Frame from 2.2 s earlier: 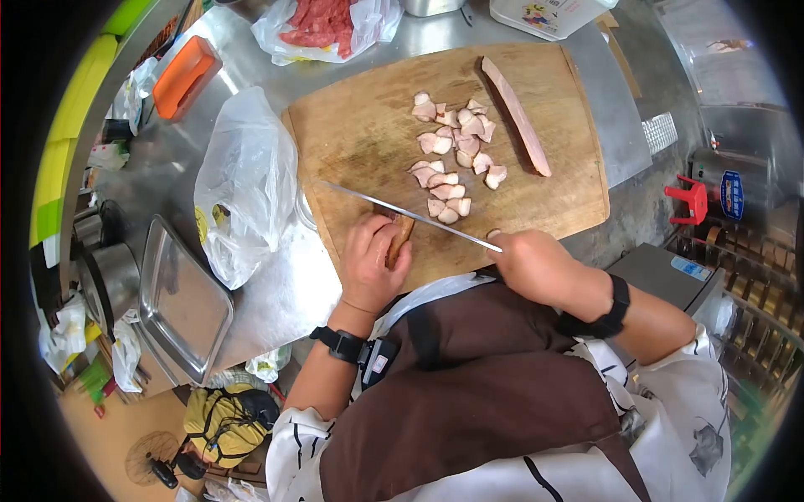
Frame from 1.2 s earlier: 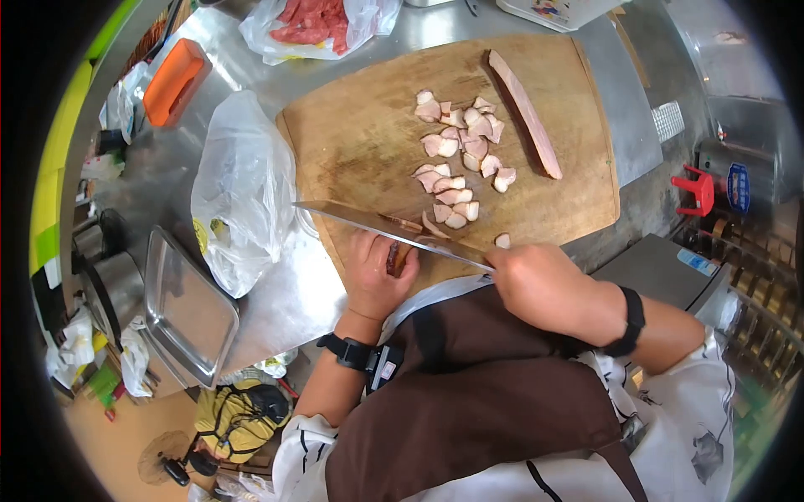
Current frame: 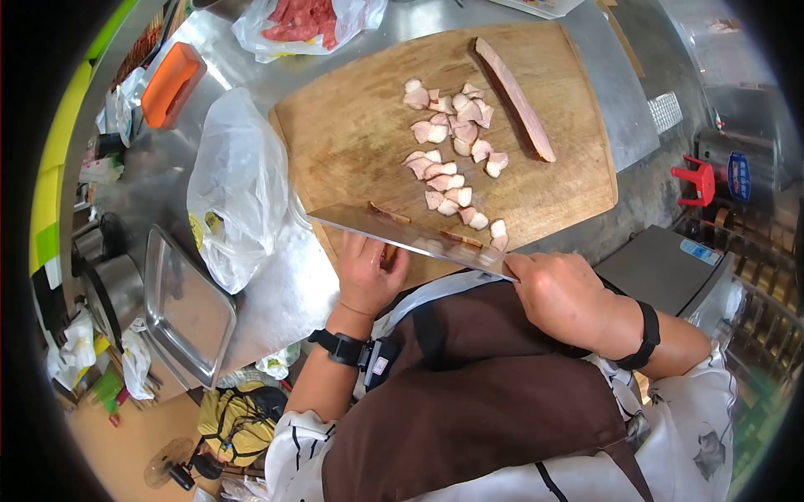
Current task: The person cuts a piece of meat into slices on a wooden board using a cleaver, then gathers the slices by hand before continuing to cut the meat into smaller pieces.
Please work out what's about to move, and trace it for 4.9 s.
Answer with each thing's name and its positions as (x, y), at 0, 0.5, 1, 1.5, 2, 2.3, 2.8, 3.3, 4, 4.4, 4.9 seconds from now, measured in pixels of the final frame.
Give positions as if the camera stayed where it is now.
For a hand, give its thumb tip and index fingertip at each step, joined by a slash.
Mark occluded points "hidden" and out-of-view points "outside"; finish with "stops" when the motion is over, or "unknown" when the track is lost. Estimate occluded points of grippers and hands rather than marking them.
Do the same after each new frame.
steel cleaver: (417, 240) (387, 221) (396, 204) (412, 241) (363, 225) (388, 226) (410, 215) (426, 216) (398, 210) (378, 198) (443, 190)
short chunk of cured pork: (389, 251) (390, 246) (395, 242) (385, 256) (383, 252) (383, 250) (392, 246) (407, 243) (399, 238) (401, 234) (407, 225)
left hand: (400, 247)/(395, 229) (399, 244)/(391, 225) (401, 249)/(394, 233) (398, 248)/(390, 235) (395, 246)/(387, 232) (396, 246)/(385, 230) (401, 251)/(390, 235) (415, 232)/(413, 216) (411, 232)/(407, 211) (410, 231)/(402, 209) (413, 232)/(408, 216)
right hand: (526, 286)/(522, 278) (483, 264)/(482, 255) (480, 255)/(483, 250) (516, 284)/(511, 272) (470, 261)/(466, 254) (488, 265)/(485, 258) (498, 249)/(505, 249) (524, 260)/(520, 249) (506, 252)/(500, 247) (478, 238)/(475, 231) (512, 245)/(515, 245)

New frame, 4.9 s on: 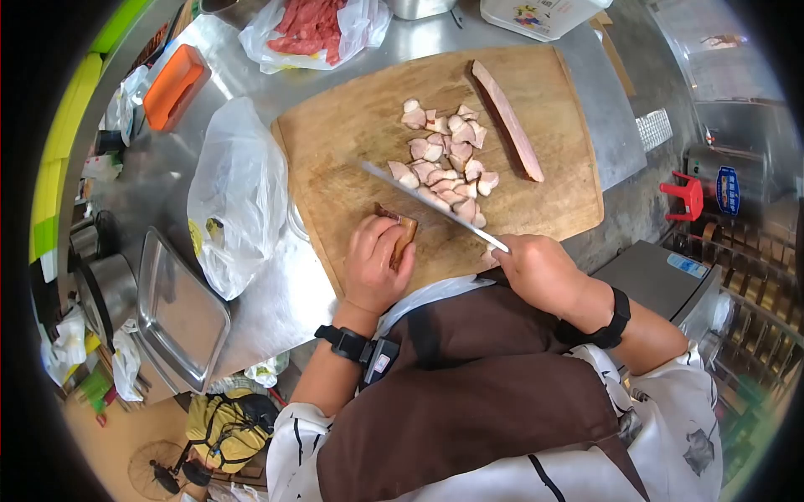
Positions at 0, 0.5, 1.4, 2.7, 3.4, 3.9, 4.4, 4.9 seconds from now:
steel cleaver: (437, 207) (417, 235) (417, 213) (417, 245) (371, 225) (363, 218) (420, 229) (416, 244)
short chunk of cured pork: (402, 240) (397, 250) (413, 244) (396, 261) (390, 256) (397, 253) (400, 251) (394, 260)
right hand: (501, 260)/(504, 260) (514, 277)/(512, 273) (492, 258)/(502, 261) (508, 280)/(508, 271) (480, 264)/(477, 257) (461, 252)/(460, 248) (507, 269)/(510, 266) (517, 283)/(516, 280)

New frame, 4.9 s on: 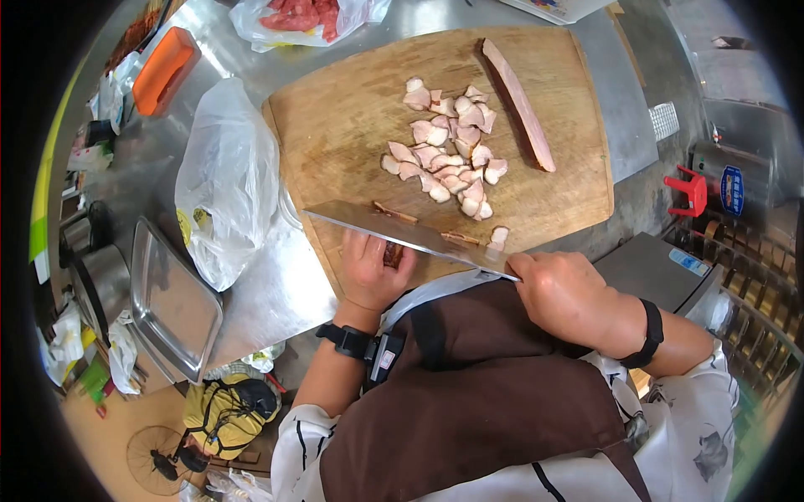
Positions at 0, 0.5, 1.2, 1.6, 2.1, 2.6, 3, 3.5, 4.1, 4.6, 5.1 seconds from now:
steel cleaver: (417, 236) (387, 221) (415, 244) (414, 238) (366, 220) (432, 204) (422, 252) (418, 244) (336, 215) (413, 220) (418, 242)
left hand: (406, 242)/(398, 223) (405, 244)/(393, 223) (406, 243)/(397, 231) (402, 239)/(392, 227) (403, 241)/(391, 226) (408, 253)/(399, 240) (403, 250)/(398, 237) (401, 245)/(391, 232) stops
right hand: (524, 283)/(523, 279) (485, 262)/(492, 259) (512, 283)/(517, 280) (508, 279)/(513, 272) (467, 255)/(472, 254) (499, 254)/(508, 255) (528, 291)/(529, 287) (521, 290)/(523, 283) (442, 253)/(445, 251) (482, 266)/(489, 266) (514, 288)/(516, 282)

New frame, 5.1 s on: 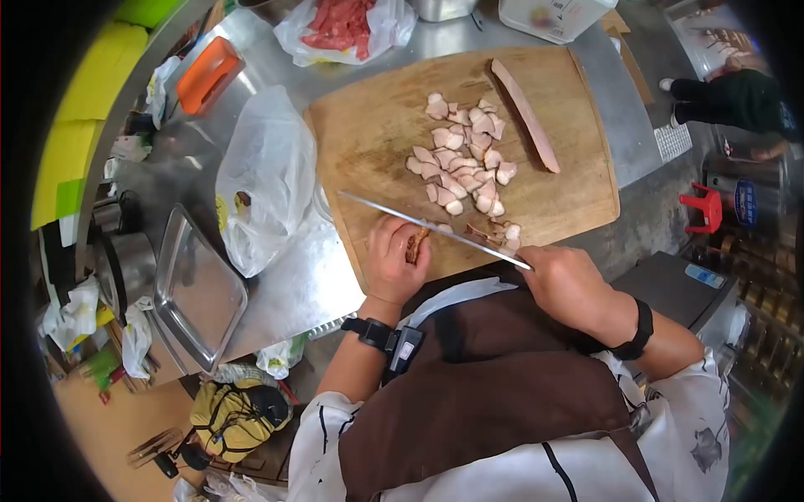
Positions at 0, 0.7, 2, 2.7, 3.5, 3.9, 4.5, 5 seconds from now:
steel cleaver: (440, 230) (440, 235) (435, 214) (444, 242) (379, 210) (455, 223) (442, 247) (435, 234)
right hand: (525, 273)/(528, 268) (538, 279)/(535, 273) (504, 258)/(509, 253) (540, 287)/(538, 282) (469, 250)/(474, 248) (520, 268)/(526, 266) (536, 290)/(537, 287) (511, 278)/(519, 277)

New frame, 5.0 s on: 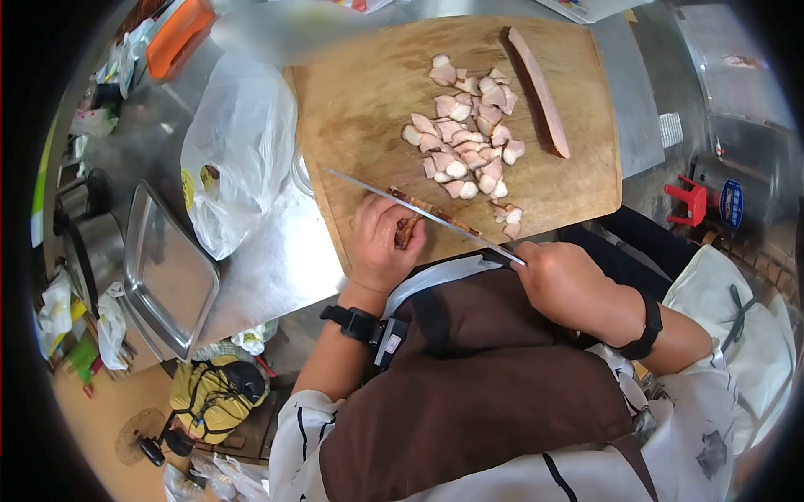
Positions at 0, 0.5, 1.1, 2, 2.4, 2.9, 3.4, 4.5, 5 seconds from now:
steel cleaver: (430, 215) (436, 206) (438, 233) (388, 201) (432, 197) (440, 204) (436, 207) (434, 183) (432, 216)
short chunk of cured pork: (406, 230) (409, 227) (400, 242) (401, 234) (401, 230) (408, 219) (398, 218) (408, 209) (401, 224)
left hand: (415, 224)/(407, 211) (416, 228)/(409, 217) (409, 235)/(405, 217) (411, 228)/(404, 214) (411, 227)/(403, 214) (420, 212)/(414, 197) (413, 212)/(403, 190) (418, 212)/(409, 200) (413, 216)/(408, 197)
right hand: (514, 269)/(521, 267) (515, 258)/(519, 256) (536, 291)/(537, 285) (482, 254)/(489, 251) (513, 242)/(519, 244) (536, 255)/(538, 251) (534, 266)/(538, 256) (512, 242)/(517, 243) (535, 272)/(537, 266)

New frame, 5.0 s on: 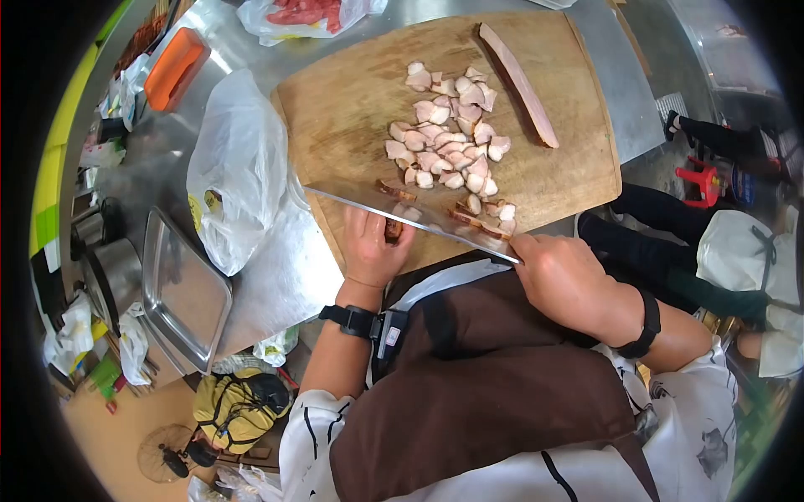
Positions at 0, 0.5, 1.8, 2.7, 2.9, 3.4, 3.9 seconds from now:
steel cleaver: (417, 220) (376, 197) (420, 223) (416, 220) (406, 219) (398, 220) (388, 215)
short chunk of cured pork: (393, 230) (387, 224) (393, 237) (388, 238) (381, 239) (374, 244) (377, 238)
left hand: (405, 221)/(396, 203) (400, 218)/(389, 203) (404, 227)/(395, 217) (404, 226)/(391, 208) (401, 229)/(385, 204) (397, 235)/(383, 213) (394, 226)/(379, 206)
right hand: (525, 267)/(527, 260) (478, 245)/(483, 236) (517, 272)/(523, 263) (520, 276)/(522, 269) (509, 279)/(509, 261) (514, 272)/(513, 264) (500, 266)/(501, 260)

